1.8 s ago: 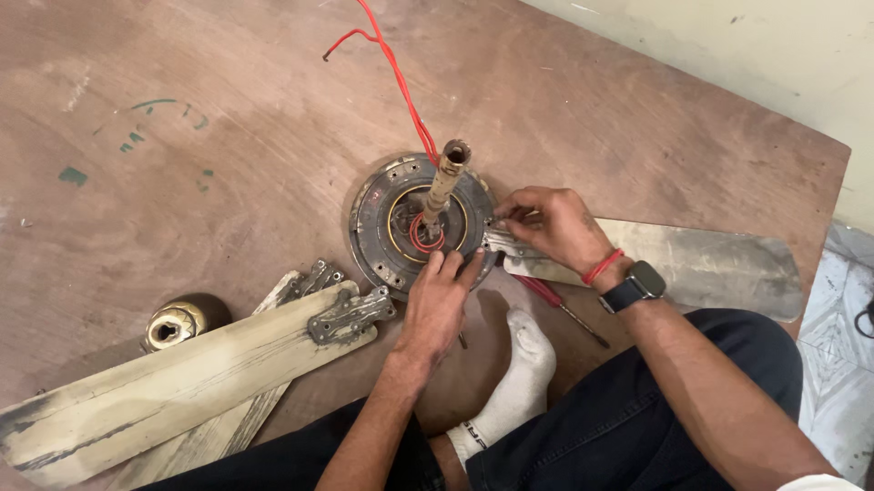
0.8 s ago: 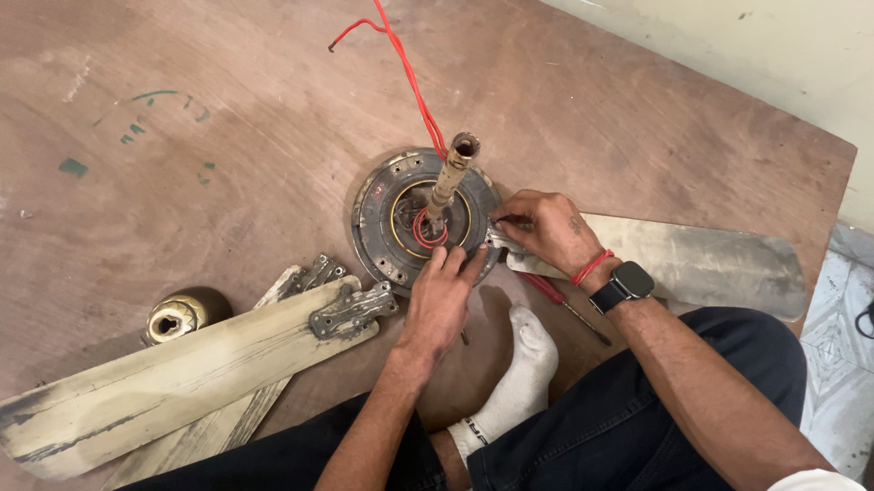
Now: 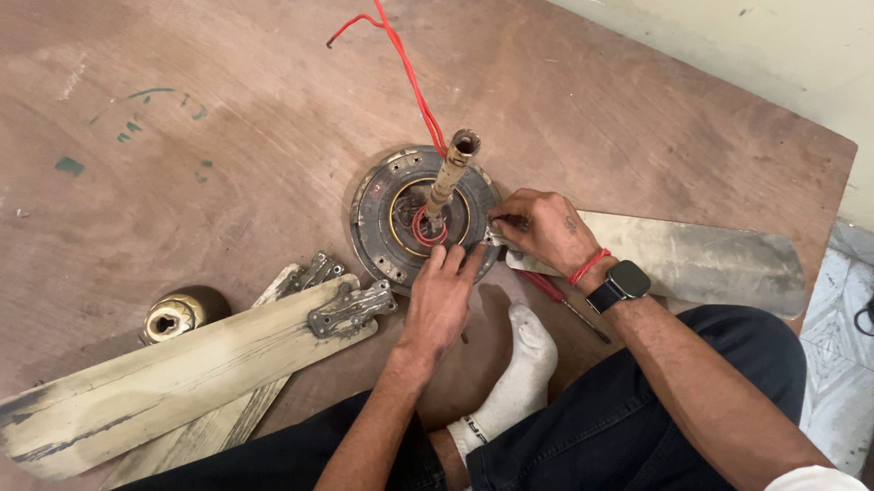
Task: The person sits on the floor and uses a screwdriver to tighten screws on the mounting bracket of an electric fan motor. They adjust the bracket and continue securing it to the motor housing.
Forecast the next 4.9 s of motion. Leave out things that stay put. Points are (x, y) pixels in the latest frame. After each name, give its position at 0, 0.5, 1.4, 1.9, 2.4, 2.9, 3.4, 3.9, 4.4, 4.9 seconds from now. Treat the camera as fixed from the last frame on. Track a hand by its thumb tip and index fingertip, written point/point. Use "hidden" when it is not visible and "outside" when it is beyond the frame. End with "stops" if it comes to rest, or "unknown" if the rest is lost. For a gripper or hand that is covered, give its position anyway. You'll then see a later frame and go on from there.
left hand: (456, 290)/(481, 241) (470, 290)/(485, 237) (469, 291)/(483, 237) (468, 294)/(483, 237) (469, 295)/(483, 237) stops
right hand: (501, 226)/(492, 214) (502, 224)/(493, 211) (491, 223)/(491, 213) (495, 222)/(493, 212) (497, 223)/(495, 209) (496, 223)/(497, 212) (492, 225)/(494, 212) (499, 224)/(497, 212) (502, 227)/(501, 213) (508, 219)/(510, 207)

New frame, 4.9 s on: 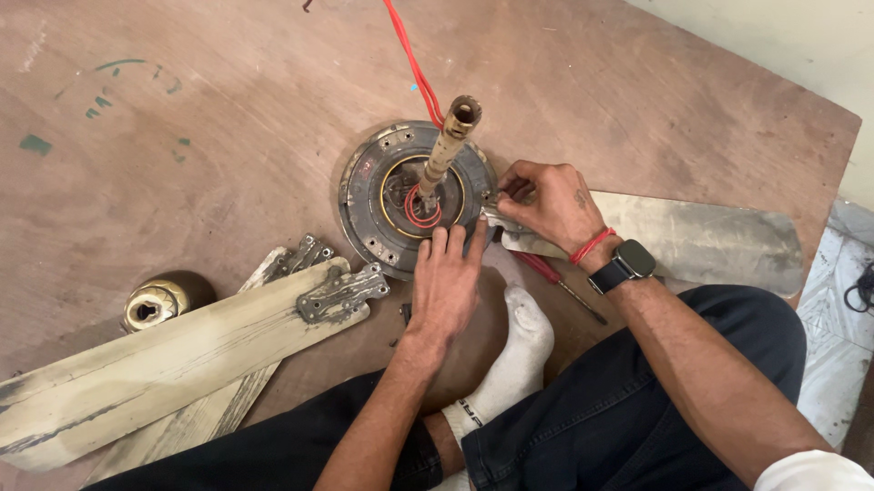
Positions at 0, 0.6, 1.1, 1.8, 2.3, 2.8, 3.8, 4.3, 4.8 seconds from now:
right hand: (504, 200)/(505, 188) (502, 202)/(499, 187) (494, 205)/(493, 193) (494, 208)/(493, 195) (491, 207)/(493, 195) (495, 209)/(489, 193) (489, 210)/(492, 199) (496, 210)/(491, 196) (488, 211)/(491, 194)

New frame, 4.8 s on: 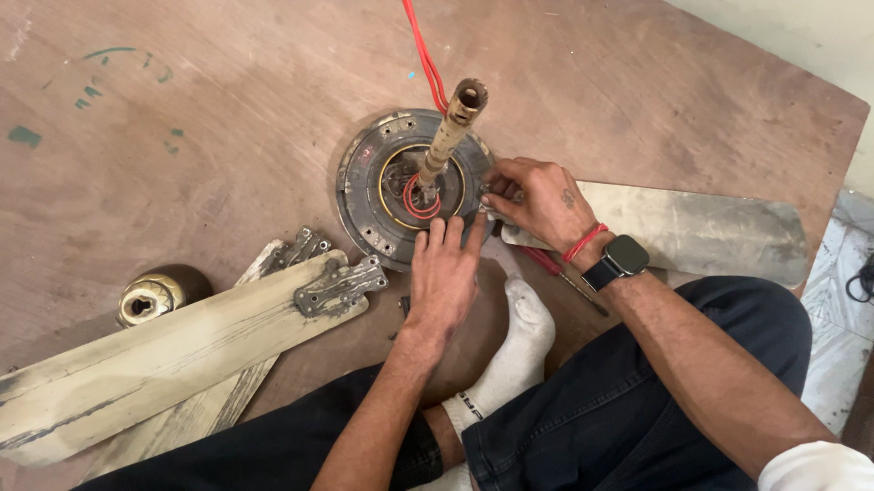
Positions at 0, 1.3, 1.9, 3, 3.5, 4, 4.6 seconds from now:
small metal screw: (485, 188) (488, 189) (485, 190) (485, 190) (488, 185) (496, 205) (502, 211)
left hand: (463, 275)/(477, 213) (466, 279)/(479, 210) (463, 273)/(478, 209) (467, 279)/(478, 209) (466, 277)/(481, 208) (462, 295)/(466, 233) (462, 309)/(462, 249)
right hand: (487, 201)/(490, 184) (495, 198)/(493, 184) (495, 200)/(485, 186) (492, 200)/(490, 184) (505, 190)/(497, 179) (503, 219)/(494, 203) (498, 244)/(494, 229)

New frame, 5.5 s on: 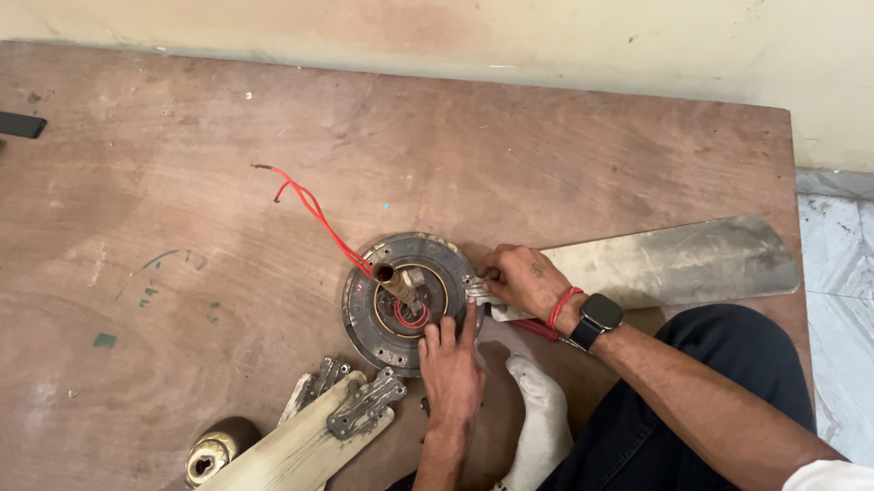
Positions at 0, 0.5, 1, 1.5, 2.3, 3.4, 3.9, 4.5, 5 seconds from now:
left hand: (467, 360)/(469, 299) (460, 354)/(466, 294) (458, 348)/(468, 290) stops

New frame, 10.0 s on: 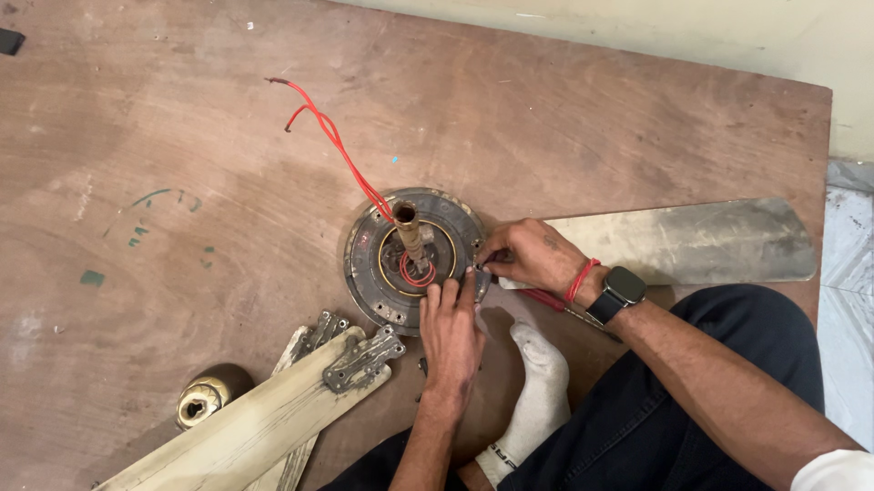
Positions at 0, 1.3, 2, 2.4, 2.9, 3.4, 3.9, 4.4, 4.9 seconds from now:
red-handled screwdriver: (560, 306) (560, 306) (560, 306) (560, 306) (560, 306) (551, 318) (544, 328) (539, 333) (516, 275)
right hand: (490, 271)/(480, 259) (483, 276)/(484, 261) (480, 273)/(476, 262) (485, 270)/(478, 261) (483, 272)/(483, 260) (536, 300)/(541, 288) (543, 307)/(547, 295) (520, 330)/(533, 318) (511, 266)/(508, 237)

